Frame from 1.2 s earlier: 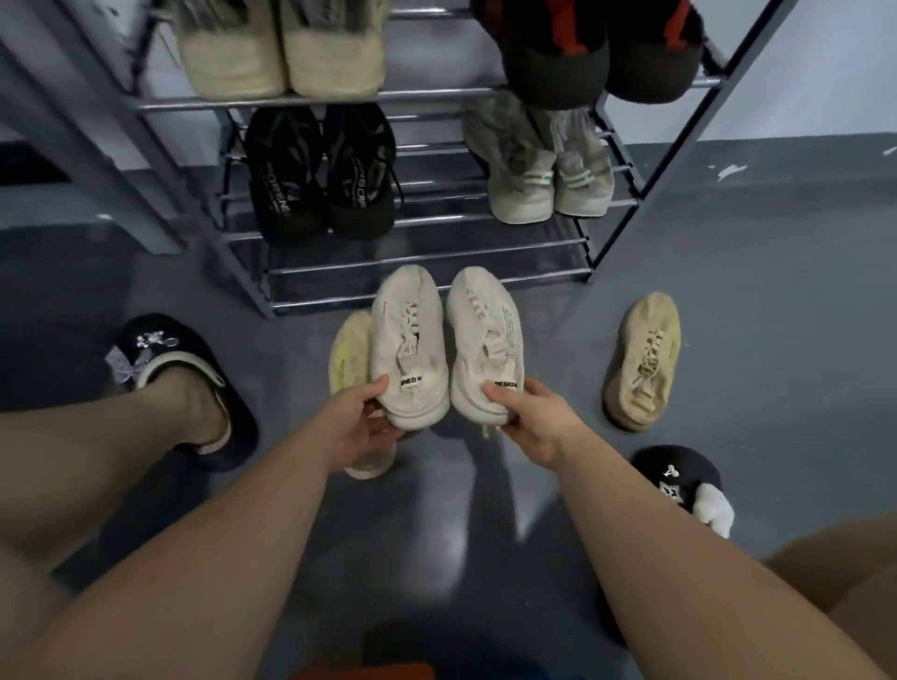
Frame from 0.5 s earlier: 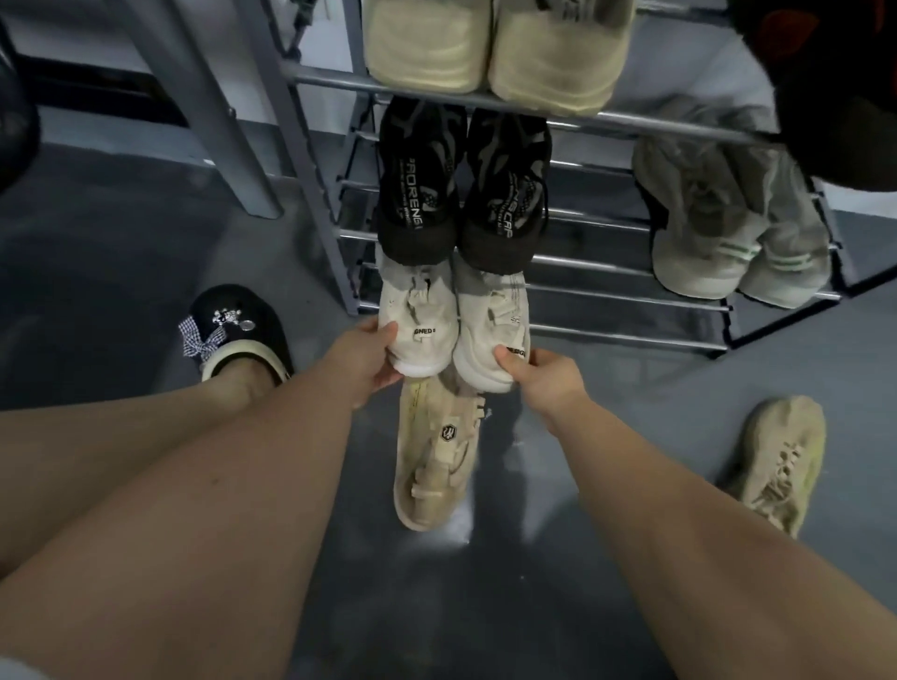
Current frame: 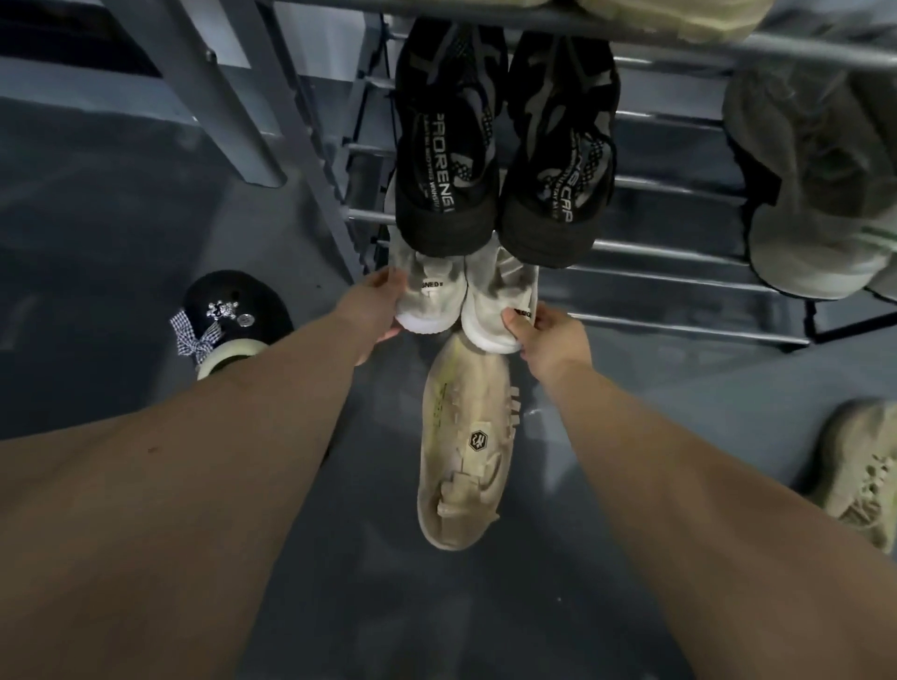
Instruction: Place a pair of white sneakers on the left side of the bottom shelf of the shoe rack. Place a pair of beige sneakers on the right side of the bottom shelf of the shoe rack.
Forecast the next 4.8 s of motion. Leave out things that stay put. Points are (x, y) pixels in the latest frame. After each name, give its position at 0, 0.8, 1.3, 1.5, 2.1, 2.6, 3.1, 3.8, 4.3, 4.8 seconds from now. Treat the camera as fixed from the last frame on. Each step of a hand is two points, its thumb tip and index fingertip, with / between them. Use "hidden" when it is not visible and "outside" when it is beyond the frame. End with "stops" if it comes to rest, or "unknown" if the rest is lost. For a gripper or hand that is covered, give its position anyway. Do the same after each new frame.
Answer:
white sneaker: (499, 292) (494, 286) (495, 273) stops
beige sneaker: (467, 439) (467, 439) (500, 447) (571, 461) (596, 432) (596, 432) (596, 432) (596, 432) (594, 454) (603, 453)
beige sneaker: (862, 474) (862, 474) (862, 474) (862, 474) (862, 474) (862, 474) (839, 478) (681, 490) (674, 487) (694, 490)
left hand: (401, 270)/(399, 271) (427, 319)/(375, 273) (484, 428)/(472, 412) (552, 461)/(551, 438) (731, 504)/(744, 438) (822, 553)/(822, 496) (820, 522)/(787, 469) (683, 592)/(662, 535) (600, 563)/(573, 529) (605, 550)/(579, 507)
right hand: (502, 308)/(513, 311) (473, 339)/(522, 296) (507, 453)/(512, 448) (580, 474)/(581, 465) (797, 524)/(837, 483) (863, 565)/outside (799, 533)/(825, 530) (694, 594)/(705, 551) (663, 575)/(688, 555) (689, 576)/(691, 551)

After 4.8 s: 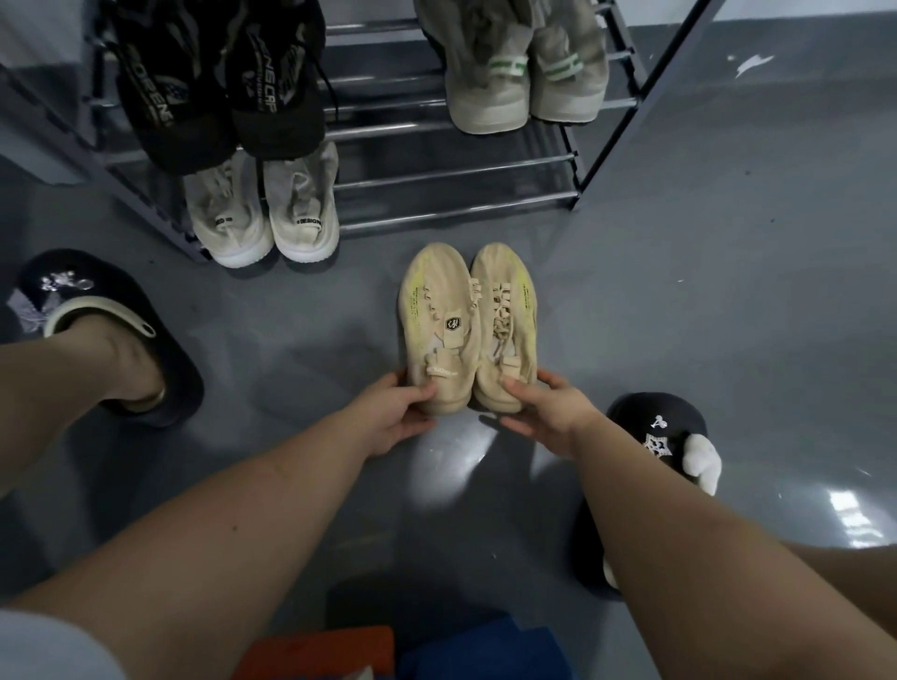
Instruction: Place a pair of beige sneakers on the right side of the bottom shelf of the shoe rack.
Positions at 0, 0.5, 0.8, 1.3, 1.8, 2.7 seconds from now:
beige sneaker: (439, 327) (449, 269) (454, 228) (478, 198) (478, 196) (481, 191)
beige sneaker: (505, 327) (526, 270) (532, 224) (544, 189) (538, 187) (537, 185)
left hand: (438, 389)/(425, 372) (444, 339)/(438, 310) (453, 288)/(442, 270) (477, 221)/(459, 215) (488, 225)/(454, 198) (488, 219)/(441, 182)
right hand: (499, 383)/(516, 375) (524, 327)/(533, 317) (536, 269)/(543, 273) (546, 211)/(550, 218) (526, 208)/(554, 203) (531, 212)/(565, 202)

